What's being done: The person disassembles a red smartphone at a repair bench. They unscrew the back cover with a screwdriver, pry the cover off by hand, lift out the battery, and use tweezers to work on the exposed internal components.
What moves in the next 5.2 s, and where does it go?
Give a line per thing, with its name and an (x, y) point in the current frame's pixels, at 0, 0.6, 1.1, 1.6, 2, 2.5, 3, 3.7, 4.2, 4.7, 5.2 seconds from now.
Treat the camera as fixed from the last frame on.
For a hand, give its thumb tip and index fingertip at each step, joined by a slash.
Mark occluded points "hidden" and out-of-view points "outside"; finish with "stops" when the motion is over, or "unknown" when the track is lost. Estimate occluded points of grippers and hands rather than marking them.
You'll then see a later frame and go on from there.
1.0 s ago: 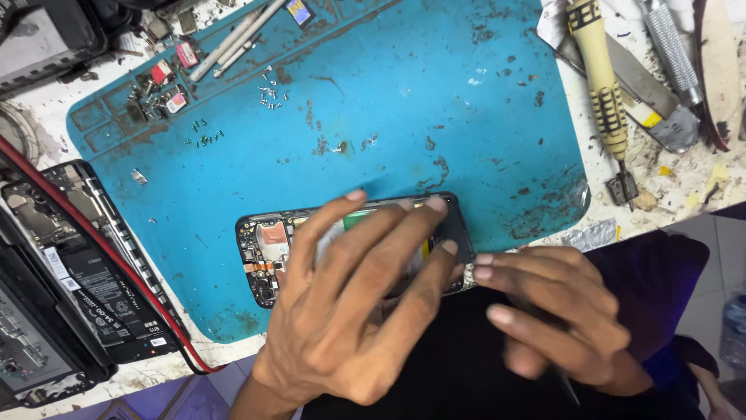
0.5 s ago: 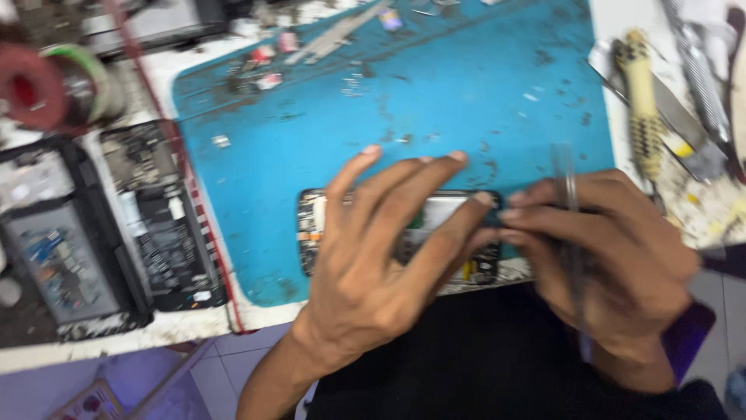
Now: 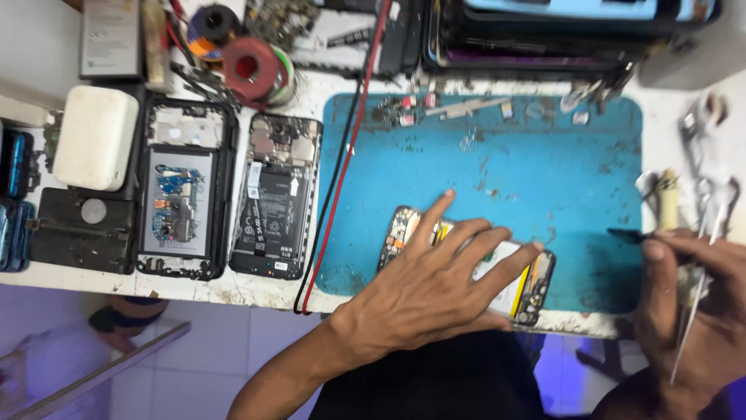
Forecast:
opened smartphone with white Oppo battery: (466, 266) (469, 245) (474, 249) (481, 256) (468, 234) (446, 222) (447, 228) (461, 243) (469, 250) (464, 246) (463, 245)
metal tweezers: (692, 306) (646, 304) (582, 327) (559, 300) outside outside outside (616, 323) (589, 327) (683, 351) (579, 331)
small black plastic phone part: (631, 236) (573, 251) (525, 261) (505, 245) (681, 55) outside outside hidden hidden hidden hidden
left hand: (516, 333)/(538, 245) (544, 292)/(544, 227) (476, 277)/(503, 247) (470, 256)/(479, 225) (444, 252)/(445, 209) (424, 248)/(425, 212) (423, 262)/(426, 217) (457, 301)/(464, 215) (460, 303)/(479, 223) (486, 325)/(521, 303) (485, 330)/(493, 306)
right hand: (657, 263)/(666, 261) (610, 259)/(615, 254) (521, 272)/(560, 262) (517, 266)/(539, 254) outside outside unknown

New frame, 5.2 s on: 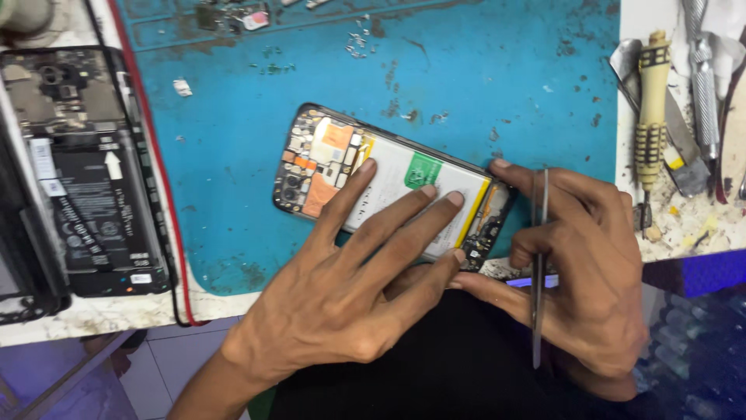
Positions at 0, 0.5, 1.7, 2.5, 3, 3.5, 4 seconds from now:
opened smartphone with white Oppo battery: (394, 187) (449, 205) (466, 139) (466, 142) (480, 144) (477, 143) (464, 150)
metal tweezers: (540, 268) (600, 300) (648, 329) (600, 349) (602, 335) (608, 349) (594, 350)
left hand: (433, 286)/(437, 258) (444, 396)/(333, 267) (461, 291)/(454, 244) (435, 253)/(432, 212) (439, 291)/(433, 240) (444, 289)/(449, 223) (467, 299)/(473, 235)
right hand: (454, 280)/(527, 255) (481, 304)/(590, 269) (598, 294)/(626, 274) (522, 297)/(547, 289) (526, 291)/(557, 279) (535, 319)/(567, 304) (522, 319)/(548, 291)

